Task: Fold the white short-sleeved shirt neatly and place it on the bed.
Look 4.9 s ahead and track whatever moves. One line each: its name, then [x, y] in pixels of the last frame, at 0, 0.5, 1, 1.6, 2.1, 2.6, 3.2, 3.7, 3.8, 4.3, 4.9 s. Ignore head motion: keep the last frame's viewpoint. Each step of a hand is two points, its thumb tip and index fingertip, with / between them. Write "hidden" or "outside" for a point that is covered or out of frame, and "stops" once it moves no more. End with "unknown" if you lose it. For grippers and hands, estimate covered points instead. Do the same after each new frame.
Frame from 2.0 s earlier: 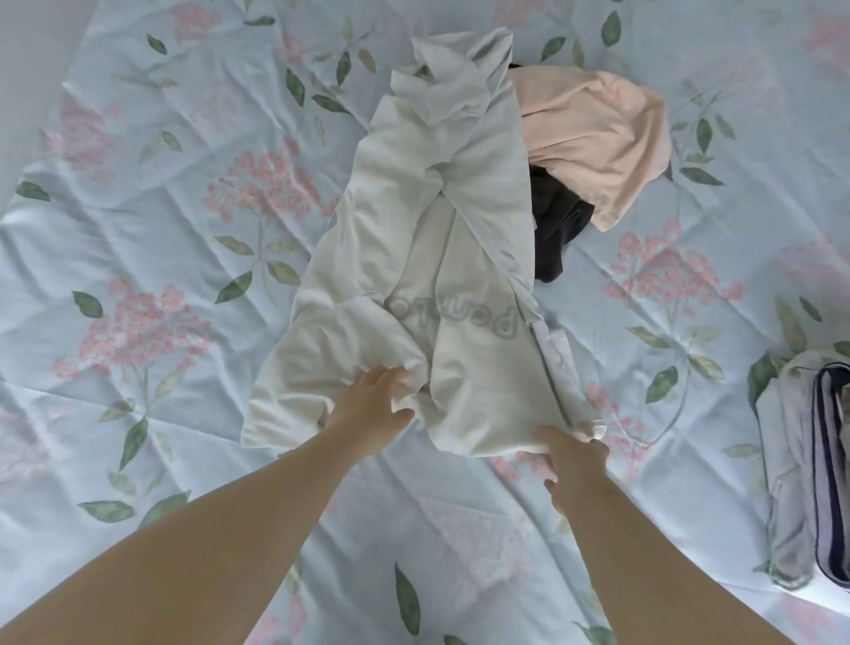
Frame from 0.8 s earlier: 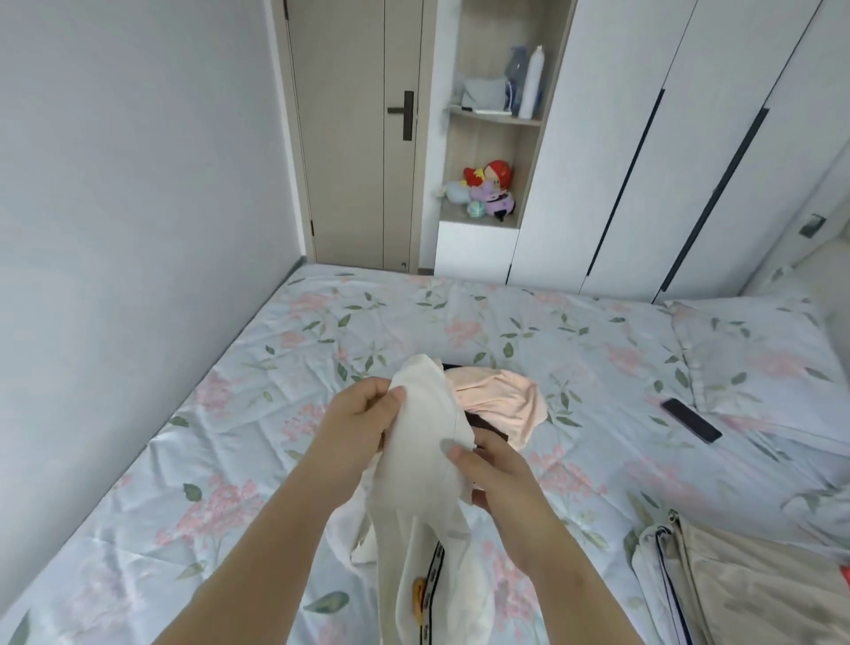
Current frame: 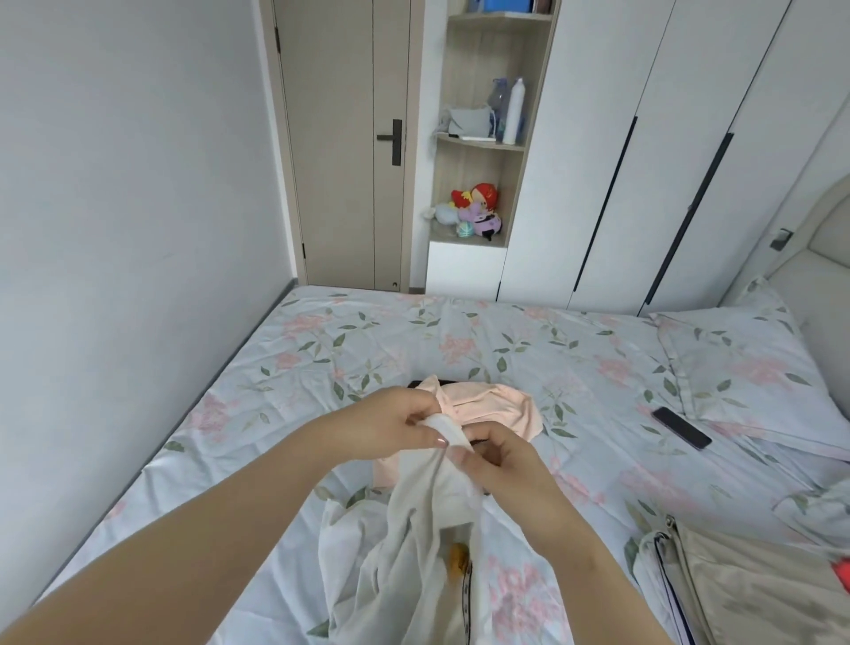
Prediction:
white short-sleeved shirt: [409, 545] [395, 501] [420, 515] [419, 519] [439, 537] [469, 551] [435, 565] hidden hidden outside [342, 553]
left hand: [444, 437]/[438, 436] [428, 325]/[415, 336] [405, 375]/[419, 360] [401, 363]/[398, 365] [396, 365]/[398, 374] [352, 370]/[350, 367] [217, 404]/[211, 374] outside outside outside [272, 421]/[264, 430]
right hand: [447, 451]/[447, 448] [409, 460]/[420, 447] [454, 398]/[473, 399] [474, 416]/[463, 415] [551, 486]/[548, 487] [543, 432]/[564, 464] [554, 343]/[561, 358] [550, 217]/[521, 215] [558, 206]/[525, 200] [516, 392]/[508, 418] [470, 438]/[469, 446]

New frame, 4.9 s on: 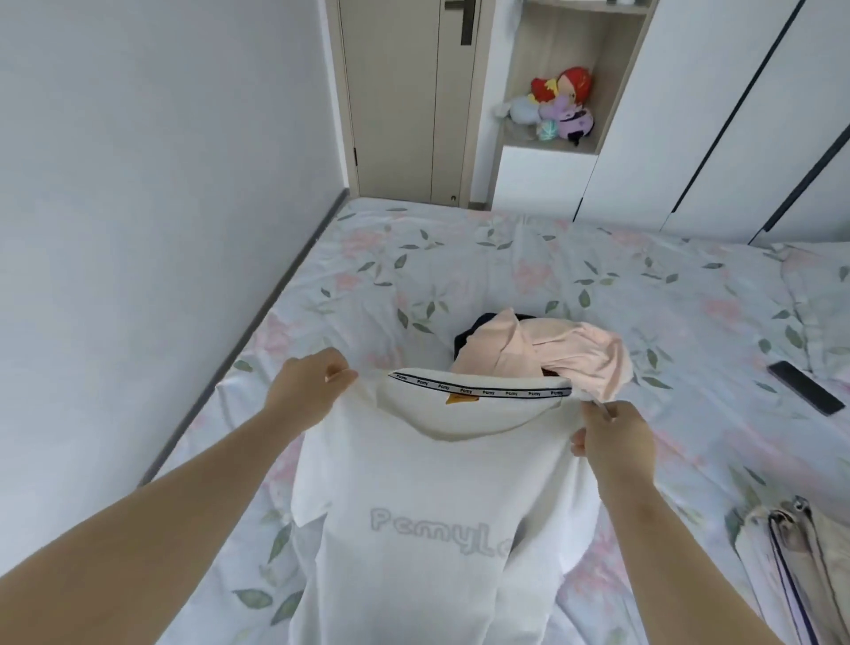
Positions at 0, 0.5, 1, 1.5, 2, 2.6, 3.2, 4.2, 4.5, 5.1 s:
white short-sleeved shirt: [441, 532] [443, 510] [437, 518] [434, 517] [428, 510] [426, 523] [424, 534] [448, 546] [446, 550] [460, 546]
left hand: [351, 367]/[343, 378] [386, 419]/[375, 390] [322, 466]/[304, 462] [308, 461]/[303, 459] [286, 415]/[288, 419] [288, 457]/[284, 447] [324, 481]/[319, 443] [460, 514]/[454, 479] [463, 508]/[454, 475] [465, 475]/[467, 470]
right hand: [591, 406]/[588, 415] [504, 422]/[523, 385] [411, 508]/[414, 477] [399, 517]/[413, 485] [401, 527]/[414, 486] [400, 531]/[415, 485] [399, 528]/[411, 483] [591, 498]/[595, 493] [646, 565]/[680, 592] [530, 549]/[528, 540]

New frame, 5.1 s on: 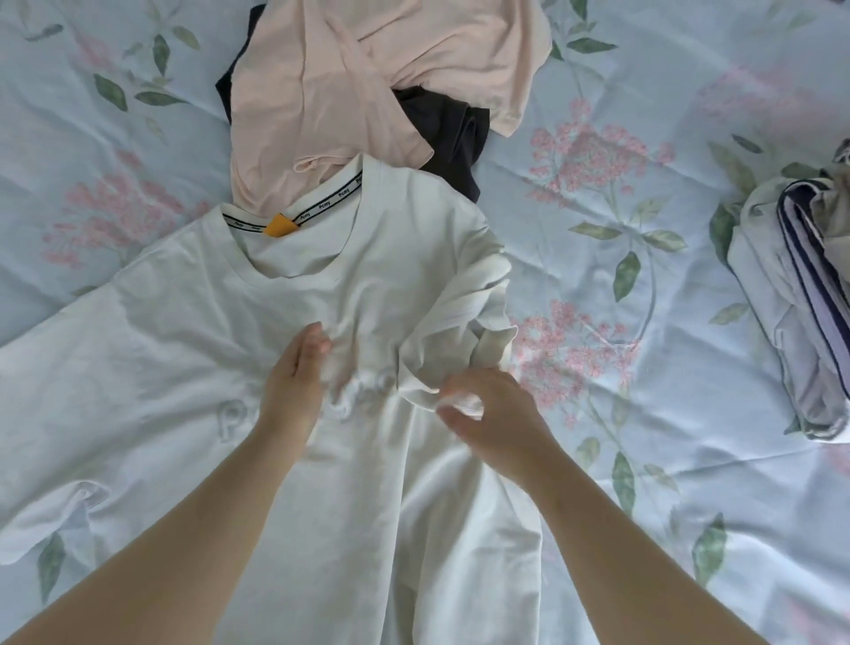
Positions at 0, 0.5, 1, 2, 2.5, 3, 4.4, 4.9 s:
white short-sleeved shirt: [325, 459] [330, 457] [346, 445] [389, 412] [419, 399] [400, 416] [357, 508] [376, 539]
left hand: [312, 336]/[321, 321] [390, 345]/[372, 312] [457, 301]/[460, 276] [527, 327]/[553, 298] [655, 212]/[633, 215] [562, 270]/[545, 258] outside outside
right hand: [441, 407]/[435, 394] [576, 360]/[600, 376] [640, 353]/[648, 374] [591, 435]/[582, 398] [701, 376]/[697, 394] [650, 301]/[671, 300] outside outside

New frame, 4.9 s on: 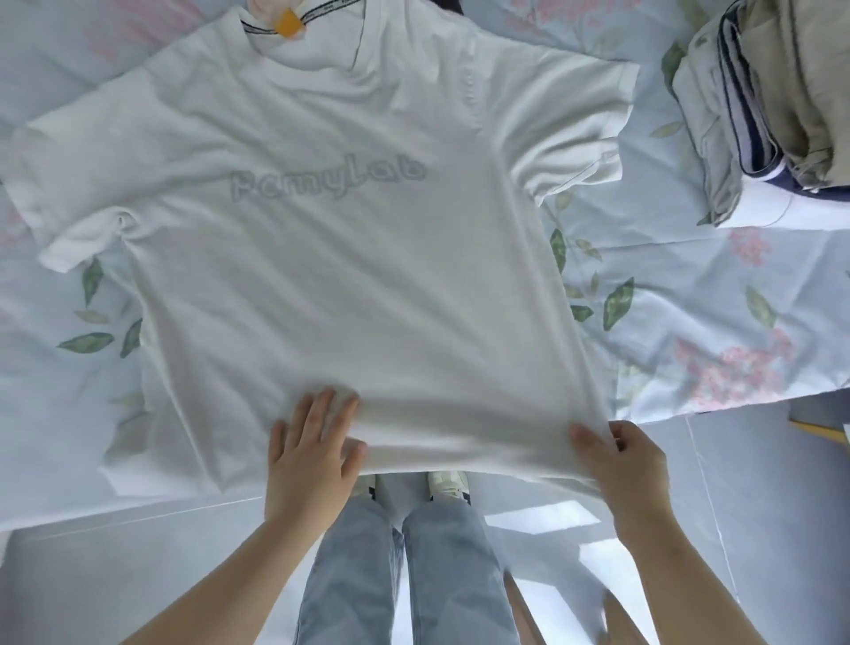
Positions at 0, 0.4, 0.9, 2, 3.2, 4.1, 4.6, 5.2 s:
white short-sleeved shirt: [352, 266] [343, 272] [338, 273] [330, 223] [341, 271] [333, 270] [339, 256] [353, 248]
left hand: [358, 436]/[352, 389] [289, 458]/[227, 455] [196, 461]/[138, 464] [206, 311]/[205, 331] [234, 591]/[228, 593] [123, 537]/[131, 522] [137, 346]/[131, 352] [25, 202]/[50, 227]
right hand: [570, 430]/[579, 436] [522, 446]/[536, 455] [496, 445]/[508, 439] [448, 322]/[454, 314] [584, 521]/[585, 516] [344, 439]/[343, 424] [303, 336]/[316, 304] [264, 230]/[271, 190]

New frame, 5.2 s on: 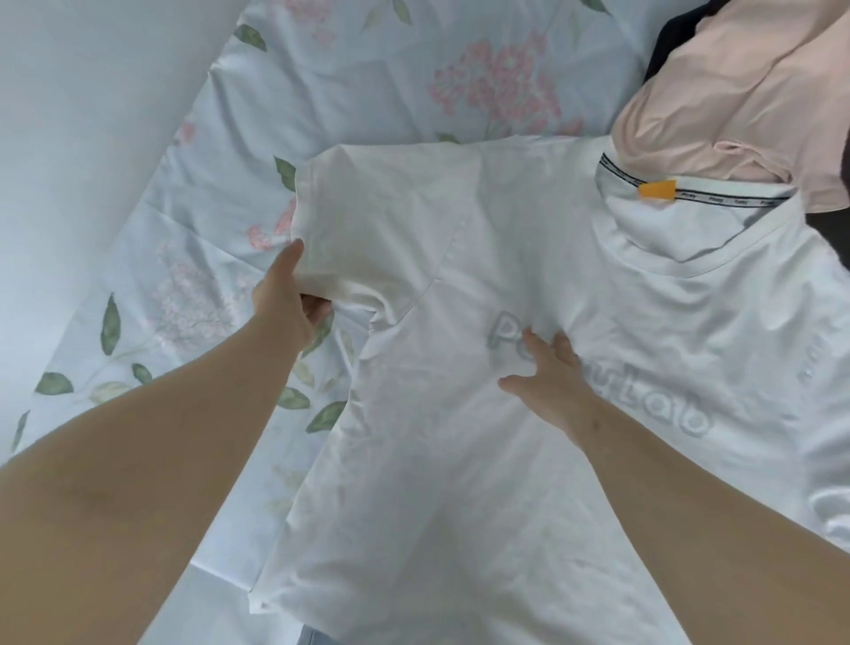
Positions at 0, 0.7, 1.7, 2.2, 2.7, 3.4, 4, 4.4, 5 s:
white short-sleeved shirt: [564, 426] [572, 426] [545, 435] [586, 433] [562, 440] [545, 430] [508, 412] [471, 380] [470, 408]
left hand: [309, 239]/[308, 258] [467, 216]/[466, 130] [654, 400]/[644, 334] [638, 294]/[636, 311] [637, 345]/[660, 302] [759, 395]/[744, 361] [595, 223]/[611, 231] [459, 181]/[470, 192] [428, 406]/[429, 374]
right hand: [501, 377]/[521, 325] [501, 371]/[521, 328] outside [778, 445]/[793, 434] [741, 490]/[776, 490] [744, 563]/[763, 532] [547, 495]/[562, 445] [416, 431]/[423, 379] [434, 582]/[433, 575]

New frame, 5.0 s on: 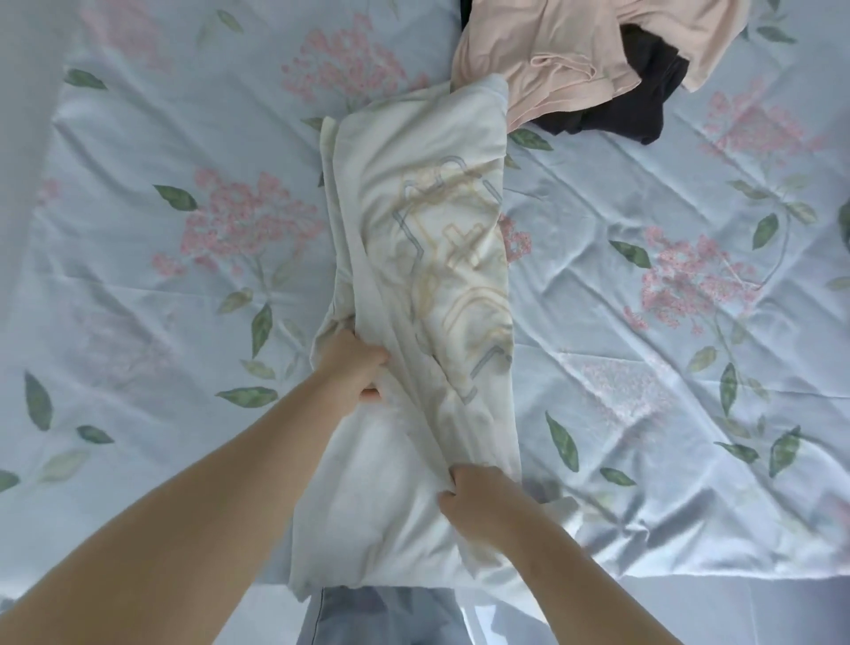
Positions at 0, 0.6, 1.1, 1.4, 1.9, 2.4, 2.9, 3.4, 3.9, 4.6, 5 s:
white short-sleeved shirt: [425, 346] [415, 344] [417, 351] [420, 353] [422, 361] [422, 374] [425, 414] [401, 490] [367, 632] [404, 394] [414, 305]
left hand: [386, 353]/[377, 328] [319, 496]/[314, 498] [324, 524]/[324, 525] [349, 522]/[338, 520] [338, 547]/[330, 535] [326, 579]/[327, 558] outside/[292, 623] outside outside [232, 382]/[216, 409] [259, 163]/[271, 183]
right hand: [445, 486]/[443, 487] [468, 562]/[478, 554] [507, 551]/[503, 570] [502, 545]/[516, 538] [507, 533]/[514, 537] [510, 556]/[512, 562] [530, 626]/[528, 616] outside outside [568, 397]/[569, 411] [570, 192]/[562, 202]

